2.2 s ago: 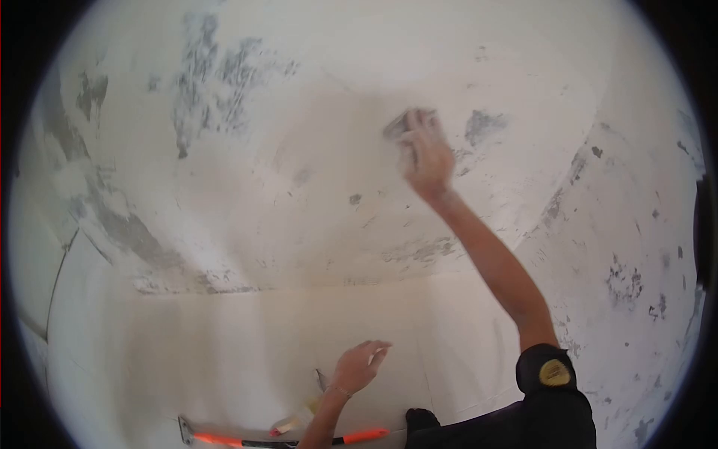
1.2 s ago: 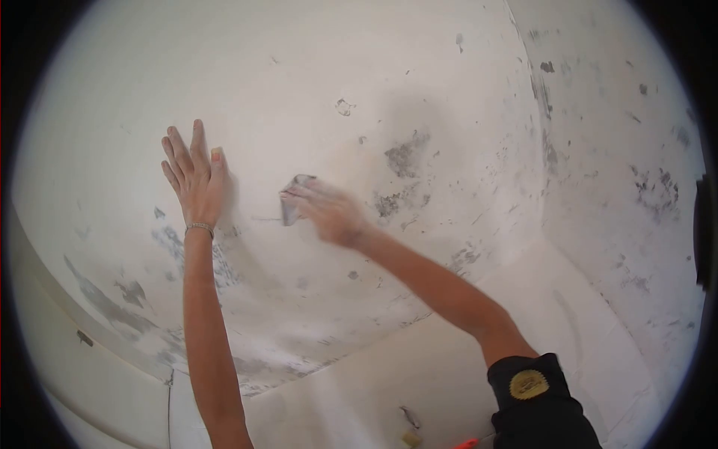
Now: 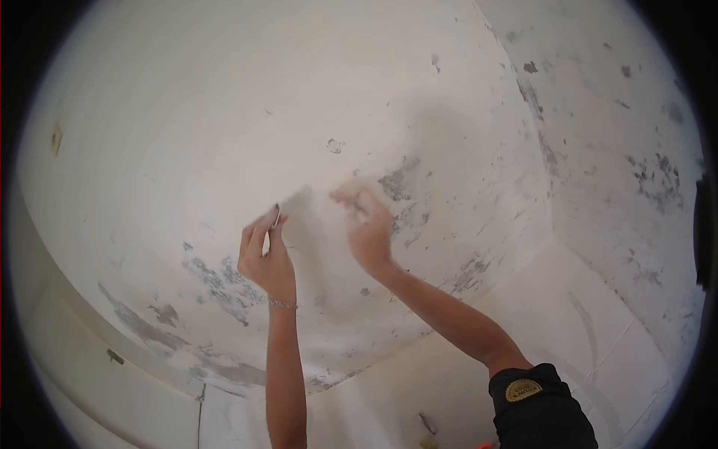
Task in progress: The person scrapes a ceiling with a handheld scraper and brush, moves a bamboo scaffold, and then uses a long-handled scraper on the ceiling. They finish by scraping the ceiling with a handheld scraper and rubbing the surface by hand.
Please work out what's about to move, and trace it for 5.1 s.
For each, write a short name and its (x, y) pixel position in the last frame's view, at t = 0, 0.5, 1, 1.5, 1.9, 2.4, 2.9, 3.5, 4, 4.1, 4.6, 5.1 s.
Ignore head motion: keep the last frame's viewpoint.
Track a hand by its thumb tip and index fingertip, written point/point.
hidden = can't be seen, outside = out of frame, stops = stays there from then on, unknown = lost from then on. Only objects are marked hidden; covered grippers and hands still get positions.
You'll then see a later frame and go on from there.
folded gray sandpaper: (275, 218) (336, 177) (332, 164) (360, 190) (310, 186) (303, 178) (290, 209) (327, 242) (357, 217) (349, 252) (353, 223) (361, 227)
left hand: (285, 220)/(286, 212) (342, 198)/(353, 189) (355, 189)/(365, 184) (362, 208)/(369, 201) (332, 213)/(339, 201) (316, 199)/(324, 192) (312, 229)/(319, 224) (339, 255)/(344, 254) (361, 235)/(370, 233) (354, 264)/(361, 261) (361, 239)/(371, 234) (372, 243)/(376, 229)
right hand: (341, 210)/(332, 204) (296, 274)/(293, 288) (308, 264)/(302, 274) (301, 293)/(292, 300) (312, 260)/(302, 266) (290, 310)/(283, 319) (284, 335)/(276, 343) (287, 342)/(278, 349) (288, 350)/(276, 356) (289, 348)/(277, 354) (295, 344)/(284, 352) (297, 346)/(285, 356)

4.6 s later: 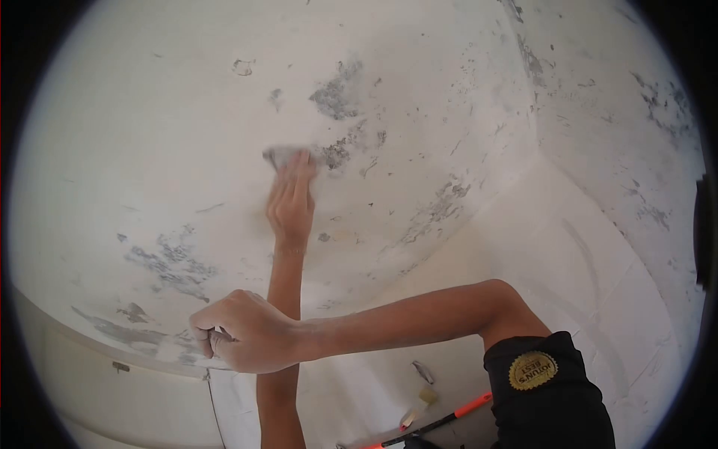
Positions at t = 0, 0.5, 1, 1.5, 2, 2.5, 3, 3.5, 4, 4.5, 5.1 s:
folded gray sandpaper: (288, 158) (299, 162) (302, 158) (233, 164) (152, 160) (143, 161) (132, 160) (147, 150) (182, 68) (175, 30) (183, 55)
left hand: (302, 177)/(313, 168) (316, 179)/(317, 161) (315, 176)/(320, 169) (246, 181)/(246, 177) (168, 184)/(165, 162) (162, 178)/(160, 167) (152, 178)/(146, 159) (168, 169)/(164, 152) (188, 97)/(194, 69) (181, 67)/(186, 25) (186, 88)/(190, 44)
right hand: (230, 335)/(219, 349) (233, 338)/(221, 354) (238, 347)/(230, 361) (243, 335)/(237, 346) (241, 339)/(235, 353) (237, 350)/(238, 364) (249, 342)/(246, 354) (252, 353)/(247, 364) (223, 362)/(223, 376) (235, 330)/(230, 344) (283, 340)/(277, 347)

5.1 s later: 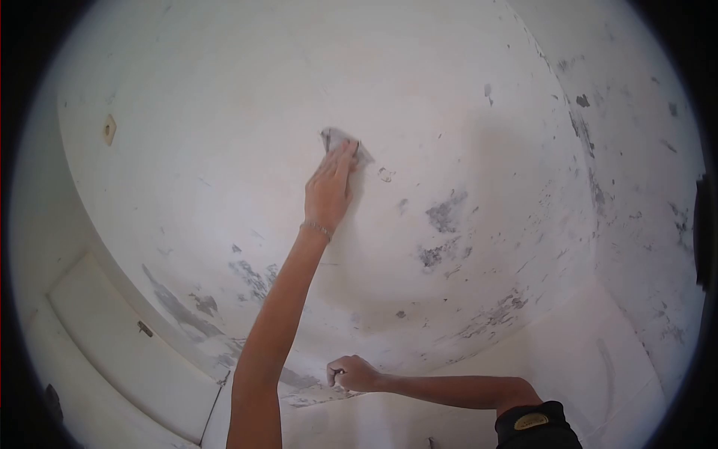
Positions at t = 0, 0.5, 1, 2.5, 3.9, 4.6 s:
folded gray sandpaper: (344, 146) (347, 126) (347, 123) (294, 66) (396, 94) (445, 104)
left hand: (340, 172)/(353, 141) (346, 156)/(355, 127) (345, 153)/(355, 122) (307, 83)/(309, 59) (378, 99)/(394, 85) (428, 124)/(444, 111)
right hand: (342, 377)/(334, 381) (358, 382)/(350, 386) (359, 387)/(351, 392) (354, 392)/(346, 398) (362, 393)/(353, 397) (364, 398)/(356, 401)

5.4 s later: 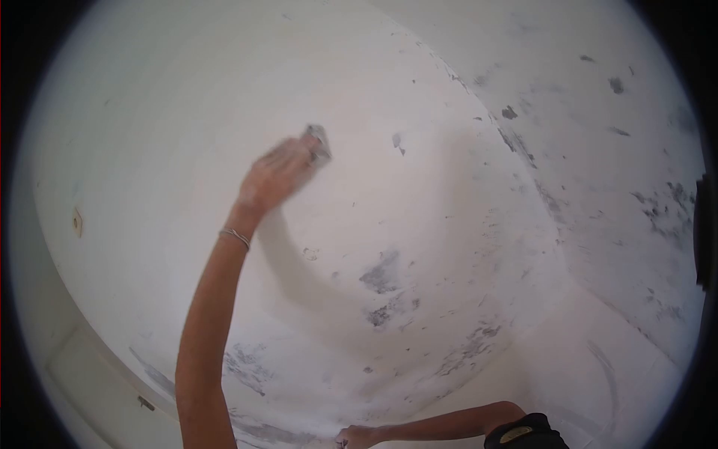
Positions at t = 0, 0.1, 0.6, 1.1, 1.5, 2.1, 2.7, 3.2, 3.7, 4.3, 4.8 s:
folded gray sandpaper: (316, 144) (280, 104) (290, 107) (345, 101) (400, 91) (438, 152) (424, 117) (406, 110) (407, 142) (414, 182) (417, 132)
left hand: (292, 155)/(303, 134) (280, 136)/(287, 113) (293, 136)/(304, 109) (331, 129)/(348, 102) (404, 122)/(405, 107) (416, 152)/(434, 139) (398, 134)/(419, 112) (384, 137)/(401, 125) (386, 170)/(396, 163) (391, 204)/(401, 200) (396, 156)/(419, 138)
right hand: (349, 448)/outside (350, 448)/outside outside outside outside (337, 373)/(328, 360) (346, 311)/(369, 270) stops

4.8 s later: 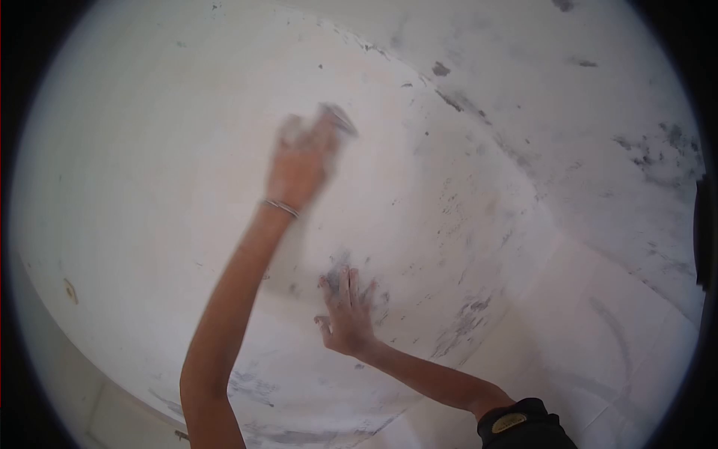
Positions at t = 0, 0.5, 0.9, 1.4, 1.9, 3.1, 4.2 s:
folded gray sandpaper: (335, 121) (390, 81) (283, 31) (237, 44) (260, 45) (313, 72) (271, 129)
left hand: (320, 153)/(339, 127) (388, 103)/(397, 81) (289, 56)/(298, 31) (244, 70)/(249, 43) (256, 72)/(259, 47) (287, 88)/(300, 57) (245, 154)/(260, 114)

